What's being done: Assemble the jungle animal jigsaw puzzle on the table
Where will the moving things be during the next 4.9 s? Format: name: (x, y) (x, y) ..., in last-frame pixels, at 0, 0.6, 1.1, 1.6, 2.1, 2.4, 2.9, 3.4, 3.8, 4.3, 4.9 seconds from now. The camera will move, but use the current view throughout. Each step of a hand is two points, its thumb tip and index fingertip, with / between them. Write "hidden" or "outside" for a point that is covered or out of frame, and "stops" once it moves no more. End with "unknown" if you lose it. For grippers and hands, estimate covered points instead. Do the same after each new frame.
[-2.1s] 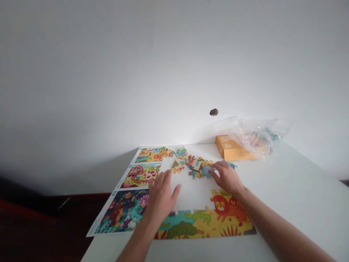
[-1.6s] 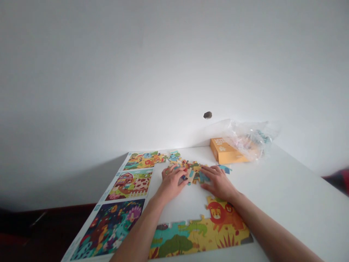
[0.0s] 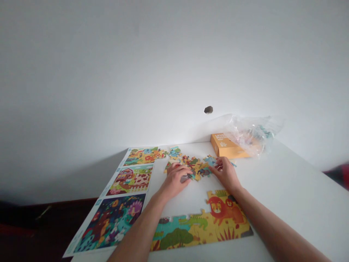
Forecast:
cream puzzle piece with blue and red marks: hidden hidden hidden (179, 167) (166, 163) (176, 163) (182, 165) stops
left hand: (189, 179)/(193, 175) (188, 180)/(196, 175) (187, 180)/(197, 175) (180, 170)/(176, 163) (167, 165)/(165, 157) (177, 166)/(173, 153) (179, 172)/(175, 158) (177, 164)/(175, 158) (165, 169)/(168, 158) (174, 172)/(170, 170) (177, 179)/(172, 172)
right hand: (210, 166)/(215, 164) (206, 178)/(203, 170) (210, 173)/(203, 165) (207, 177)/(202, 167) stops

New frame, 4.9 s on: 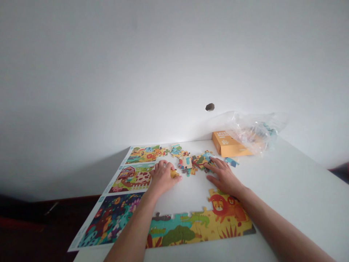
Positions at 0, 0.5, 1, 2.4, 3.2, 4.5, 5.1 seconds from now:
yellow puzzle piece: (174, 174) (173, 177) (183, 180) (201, 199) stops
left hand: (179, 178)/(174, 171) (179, 183)/(173, 173) (186, 167)/(188, 168) (199, 190)/(196, 192) (206, 216)/(206, 180) (207, 211)/(203, 188) (200, 200)/(200, 186)
right hand: (210, 176)/(205, 165) (209, 176)/(205, 165) (205, 180)/(205, 178) (204, 190)/(214, 193) (205, 194)/(214, 193) (204, 200)/(207, 186) (207, 191)/(212, 186)

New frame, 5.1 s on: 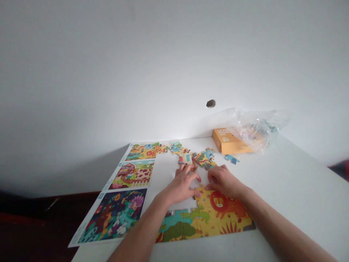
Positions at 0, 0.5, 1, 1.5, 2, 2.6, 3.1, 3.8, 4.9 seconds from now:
left hand: (200, 197)/(200, 183) (198, 197)/(197, 185) (198, 194)/(197, 188) (172, 165)/(180, 162) (171, 164)/(168, 158) (187, 174)/(189, 162) (182, 170)/(184, 159) (174, 166)/(180, 160) (182, 170)/(183, 159)
right hand: (207, 187)/(212, 183) (212, 194)/(214, 179) (211, 187)/(209, 181) (204, 212)/(197, 205) (209, 207)/(204, 208) (210, 233)/(196, 212) (205, 195)/(203, 189) (212, 171)/(215, 167) (216, 166)/(217, 158)

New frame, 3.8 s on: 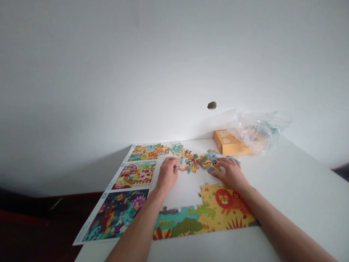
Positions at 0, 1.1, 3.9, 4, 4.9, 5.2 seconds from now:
yellow puzzle piece with dark blue animal: hidden (210, 158) (212, 156) (213, 155) (194, 165) (177, 156)
yellow, teal and gray puzzle piece: (213, 167) (213, 167) (213, 167) (213, 164) (200, 174) (203, 166)
left hand: (175, 167)/(181, 161) (184, 171)/(184, 160) unknown
right hand: (213, 173)/(216, 168) (217, 167)/(218, 159) (219, 162)/(219, 157) (219, 161)/(219, 156) (205, 175)/(205, 175) (209, 170)/(209, 172)

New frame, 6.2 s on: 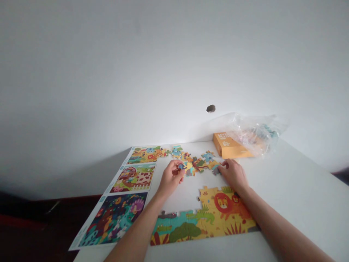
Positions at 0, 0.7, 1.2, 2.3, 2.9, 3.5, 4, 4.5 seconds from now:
yellow puzzle piece with dark blue animal: (186, 168) (194, 187) (194, 196) (194, 199) stops
left hand: (185, 170)/(182, 165) (192, 179)/(191, 180) (195, 189)/(192, 190) (195, 205)/(197, 186) (197, 223)/(200, 184) (198, 221)/(199, 192) (198, 217)/(197, 193) (200, 216)/(193, 195)
right hand: (221, 166)/(222, 166) (198, 185)/(201, 191) (200, 189)/(202, 192) (198, 191)/(202, 195) (199, 196)/(202, 193) (224, 161)/(227, 168) (206, 202)/(203, 191) (205, 204)/(206, 191)

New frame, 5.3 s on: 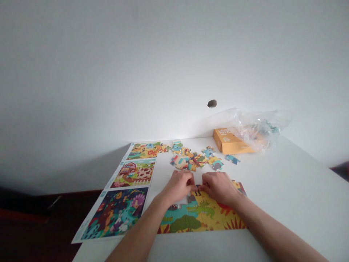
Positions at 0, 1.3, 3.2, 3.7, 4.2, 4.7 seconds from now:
left hand: (195, 187)/(193, 187) (192, 184)/(192, 185) (192, 182)/(192, 184) (192, 182)/(192, 183) (190, 176)/(190, 180) (182, 171)/(187, 169)
right hand: (201, 187)/(205, 187) (210, 208)/(213, 208) unknown

